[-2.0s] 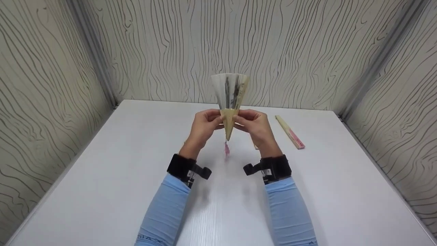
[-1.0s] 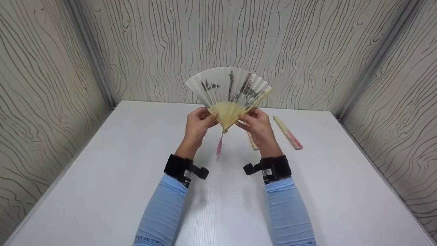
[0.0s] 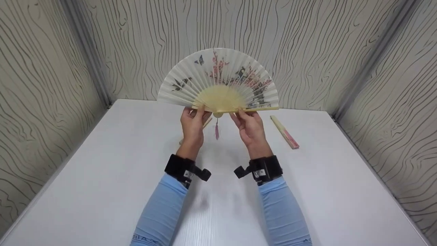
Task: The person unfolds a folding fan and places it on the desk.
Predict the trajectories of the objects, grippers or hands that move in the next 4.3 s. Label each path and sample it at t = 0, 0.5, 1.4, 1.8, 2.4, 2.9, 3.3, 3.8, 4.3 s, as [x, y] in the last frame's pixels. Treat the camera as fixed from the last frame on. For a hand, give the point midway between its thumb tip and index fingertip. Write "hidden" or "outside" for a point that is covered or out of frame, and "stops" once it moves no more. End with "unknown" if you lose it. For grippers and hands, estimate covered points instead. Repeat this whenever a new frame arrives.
white floral folding fan with pink tassel: [218, 81] [217, 80] [189, 80] [190, 82] [171, 98] [172, 120] [179, 124] stops
left hand: [208, 108] [213, 110] [186, 107] [184, 107] [154, 111] [157, 126] [166, 128] [170, 129] [172, 131]
right hand: [247, 111] [246, 108] [242, 112] [248, 119] [217, 146] [200, 154] [201, 153] [204, 160] [202, 166]

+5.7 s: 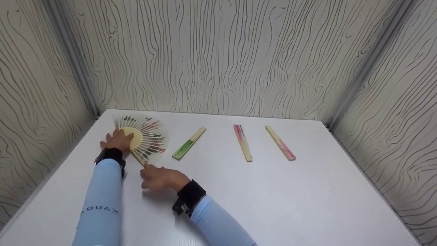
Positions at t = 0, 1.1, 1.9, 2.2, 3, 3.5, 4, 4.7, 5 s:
green folding fan: [189, 143] [189, 143] [196, 148] [201, 153] [202, 161] [203, 159] [207, 154] [229, 129] [227, 127]
left hand: [133, 138] [189, 126] [200, 165] [201, 164] [199, 168] [201, 169] [207, 162] [229, 143] [229, 143]
right hand: [146, 185] [204, 126] [204, 158] [212, 165] [217, 170] [215, 169] [215, 165] [230, 134] [228, 134]

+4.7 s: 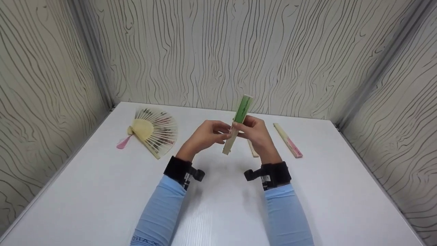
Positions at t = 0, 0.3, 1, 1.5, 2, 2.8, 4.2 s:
green folding fan: [237, 124] [236, 122] [230, 114] [231, 115] [230, 112] [226, 108] [221, 94]
left hand: [237, 137] [237, 137] [234, 131] [233, 132] [231, 130] [226, 130] [213, 118]
right hand: [238, 129] [236, 128] [234, 129] [235, 130] [237, 128] [239, 127] [245, 122]

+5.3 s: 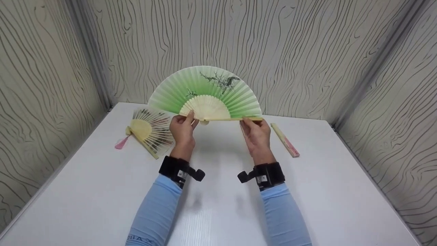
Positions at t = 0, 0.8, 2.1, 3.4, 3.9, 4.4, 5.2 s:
green folding fan: [206, 94] [186, 100] [205, 133] [204, 136] [203, 137] stops
left hand: [196, 118] [169, 105] [195, 127] [202, 137] [199, 132] [198, 131] [194, 114]
right hand: [251, 122] [216, 157] [214, 175] [207, 179] [206, 182] [206, 180] [212, 160]

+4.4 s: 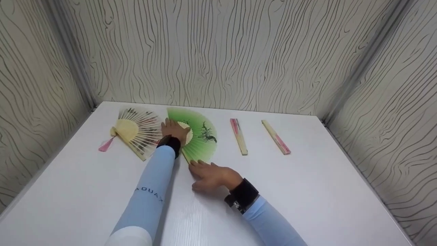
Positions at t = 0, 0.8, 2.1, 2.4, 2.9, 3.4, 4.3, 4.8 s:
pink and bamboo folding fan with dark markings: [239, 136] [239, 136] [239, 136] [240, 137] [241, 145] [239, 148] [228, 118] [214, 118]
left hand: [187, 130] [183, 113] [248, 137] [246, 138] [243, 147] [244, 154] [233, 128] [221, 131]
right hand: [196, 181] [202, 161] [250, 136] [245, 139] [247, 149] [246, 158] [232, 133] [221, 133]

